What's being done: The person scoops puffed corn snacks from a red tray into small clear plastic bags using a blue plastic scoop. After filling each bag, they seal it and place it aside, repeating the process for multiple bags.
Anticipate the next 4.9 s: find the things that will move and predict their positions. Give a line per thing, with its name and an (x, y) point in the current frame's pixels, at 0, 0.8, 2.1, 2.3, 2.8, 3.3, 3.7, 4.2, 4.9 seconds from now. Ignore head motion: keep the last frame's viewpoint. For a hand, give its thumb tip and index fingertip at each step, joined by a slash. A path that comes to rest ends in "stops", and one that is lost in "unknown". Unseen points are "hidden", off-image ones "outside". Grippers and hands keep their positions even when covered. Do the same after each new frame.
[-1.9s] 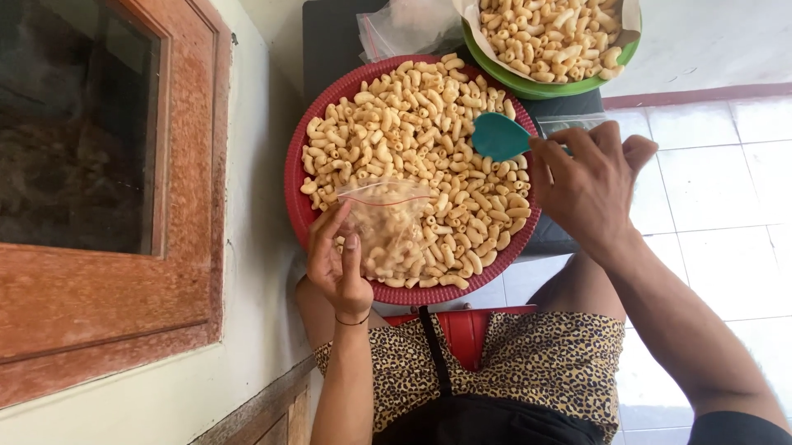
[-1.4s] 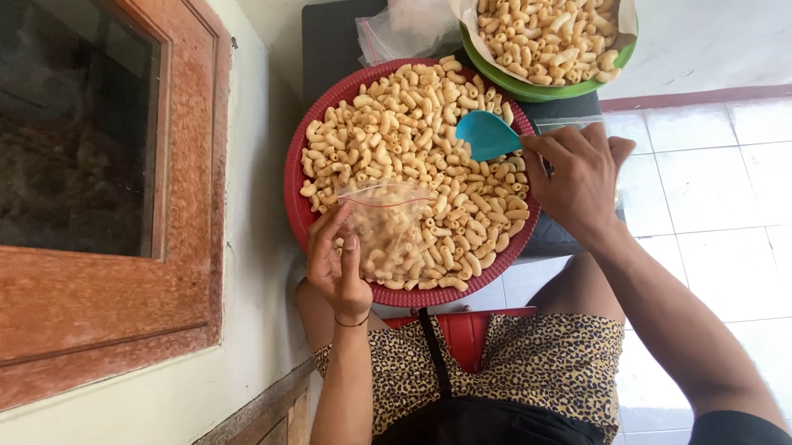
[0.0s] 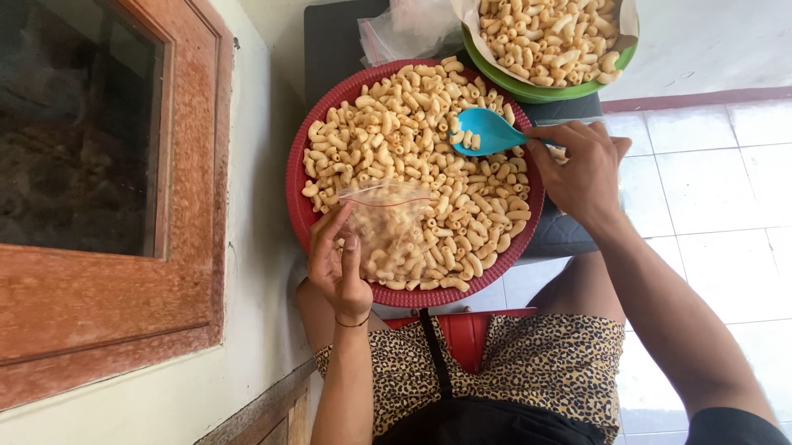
blue plastic scoop: (494, 133) (468, 160) (491, 145) (493, 145) (481, 144) (487, 148) (496, 143) (462, 154) (455, 167)
clear zip bag of snacks: (386, 229) (408, 227) (378, 226) (376, 227) (378, 225) (377, 226) (378, 225) (407, 222) (405, 222)
left hand: (353, 236)/(346, 205) (378, 229)/(382, 196) (348, 239)/(337, 205) (348, 240)/(336, 206) (348, 237)/(338, 203) (345, 239)/(337, 204) (347, 237)/(338, 203) (372, 221)/(380, 189) (360, 226)/(367, 192)
right hand: (530, 142)/(529, 133) (522, 165)/(516, 157) (523, 149)/(524, 153) (528, 147)/(530, 148) (516, 153)/(512, 147) (528, 155)/(522, 146) (535, 150)/(531, 140) (508, 162)/(509, 158) (505, 182)/(509, 189)

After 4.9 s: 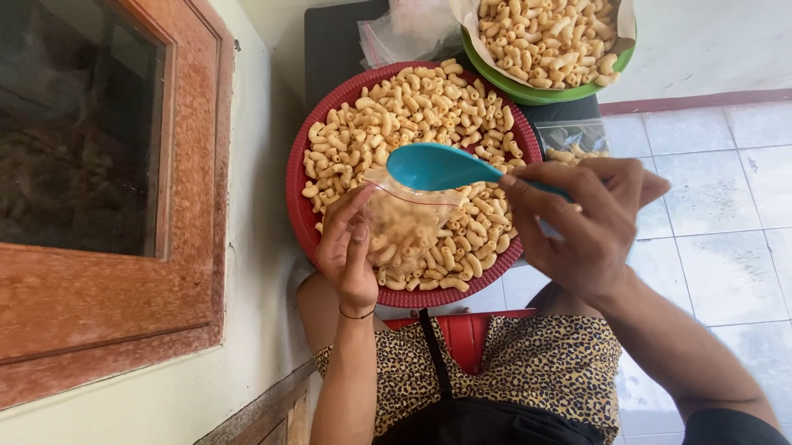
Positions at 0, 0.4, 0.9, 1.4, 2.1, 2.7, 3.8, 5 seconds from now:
blue plastic scoop: (455, 168) (509, 130) (496, 147) (491, 146) (498, 140) (455, 171) (504, 138) (498, 150)
clear zip bag of snacks: (406, 224) (376, 227) (377, 226) (377, 226) (389, 223) (408, 225) (386, 226) (389, 223)
left hand: (361, 228)/(367, 194) (341, 244)/(333, 211) (345, 241)/(336, 206) (344, 240)/(337, 205) (352, 242)/(349, 208) (367, 227)/(373, 191) (348, 256)/(342, 217) (354, 251)/(347, 207)
right hand: (505, 183)/(509, 190) (540, 135)/(538, 139) (528, 151)/(528, 153) (527, 153)/(524, 144) (541, 146)/(537, 145) (501, 183)/(503, 189) (532, 138)/(533, 139) (539, 152)/(531, 146)

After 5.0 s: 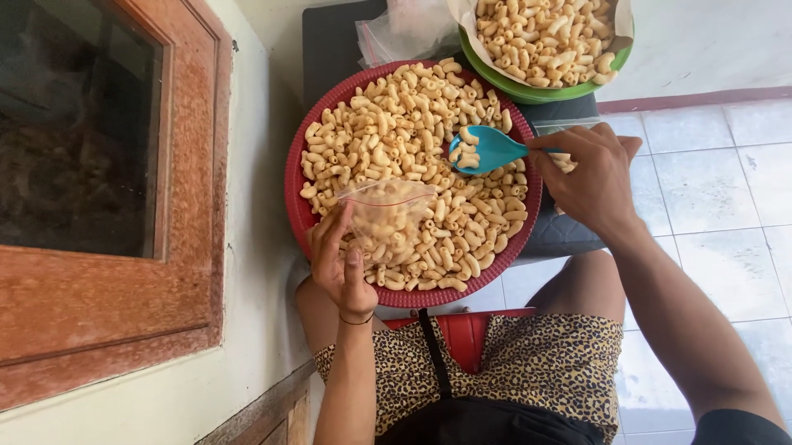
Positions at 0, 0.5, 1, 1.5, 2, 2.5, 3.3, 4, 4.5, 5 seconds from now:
blue plastic scoop: (496, 150) (495, 161) (504, 143) (504, 140) (488, 137) (452, 170) (502, 141) (492, 157) (493, 157) (499, 149)
left hand: (352, 251)/(345, 207) (352, 251)/(346, 206) (351, 250)/(346, 210) (350, 250)/(348, 209) (361, 247)/(359, 205) (370, 244)/(371, 202) (366, 257)/(357, 211) (365, 253)/(358, 208) (365, 252)/(357, 206) (364, 251)/(360, 212)
right hand: (537, 152)/(529, 146) (534, 158)/(528, 149) (539, 146)/(541, 143) (541, 147)/(542, 140) (539, 144)/(543, 136) (498, 175)/(502, 189) (533, 146)/(534, 154) (527, 158)/(524, 153) (533, 161)/(532, 153) (542, 154)/(544, 146)

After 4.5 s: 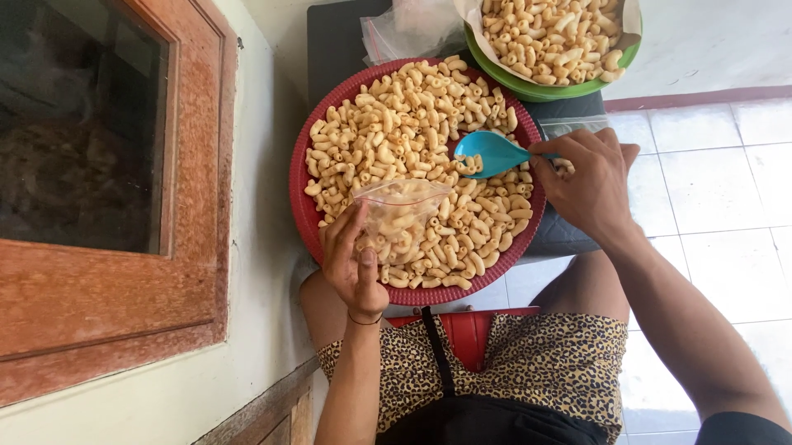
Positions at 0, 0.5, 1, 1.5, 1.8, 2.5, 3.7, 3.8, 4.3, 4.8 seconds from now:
blue plastic scoop: (497, 155) (504, 146) (475, 149) (460, 163) (468, 159) (487, 149) (529, 94) (521, 93) (512, 113) (500, 121)
clear zip bag of snacks: (400, 221) (400, 220) (414, 218) (413, 216) (415, 212) (422, 209) (390, 230) stops
left hand: (369, 250)/(361, 204) (368, 249)/(364, 210) (377, 234)/(386, 190) (348, 230)/(371, 184) (349, 235)/(371, 187) (351, 240)/(376, 191) (355, 258)/(349, 216) stops
right hand: (538, 159)/(537, 150) (547, 151)/(549, 144) (532, 155)/(534, 148) (518, 170)/(516, 187) (521, 182)/(530, 195) (549, 177)/(549, 188) (561, 103)/(559, 118) (540, 106)/(546, 115) (545, 128)/(544, 140) (534, 127)/(532, 133)

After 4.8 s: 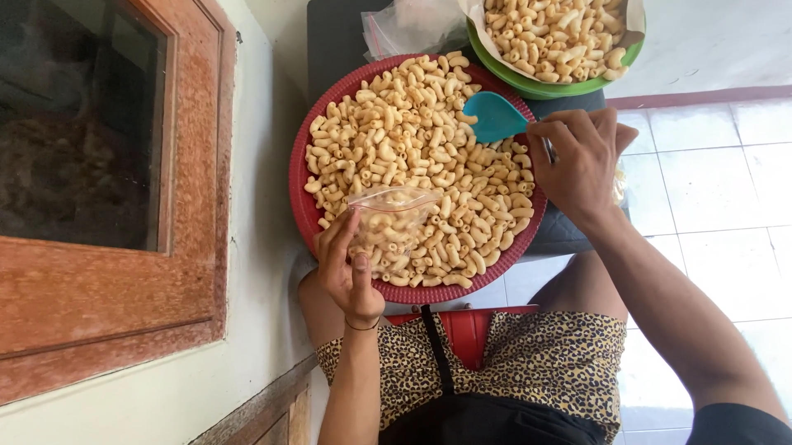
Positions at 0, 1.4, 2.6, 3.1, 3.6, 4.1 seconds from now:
blue plastic scoop: (501, 119) (495, 126) (443, 183) (481, 121) (495, 133) (496, 130)
left hand: (361, 257)/(355, 214) (359, 255)/(353, 213) (335, 239)/(348, 191) (330, 251)/(337, 208) (350, 257)/(342, 213) (348, 258)/(340, 217)
right hand: (535, 125)/(533, 131) (534, 133)/(535, 128) (501, 191)/(488, 203) (538, 132)/(550, 150) (531, 141)/(531, 146) (526, 136)/(536, 143)

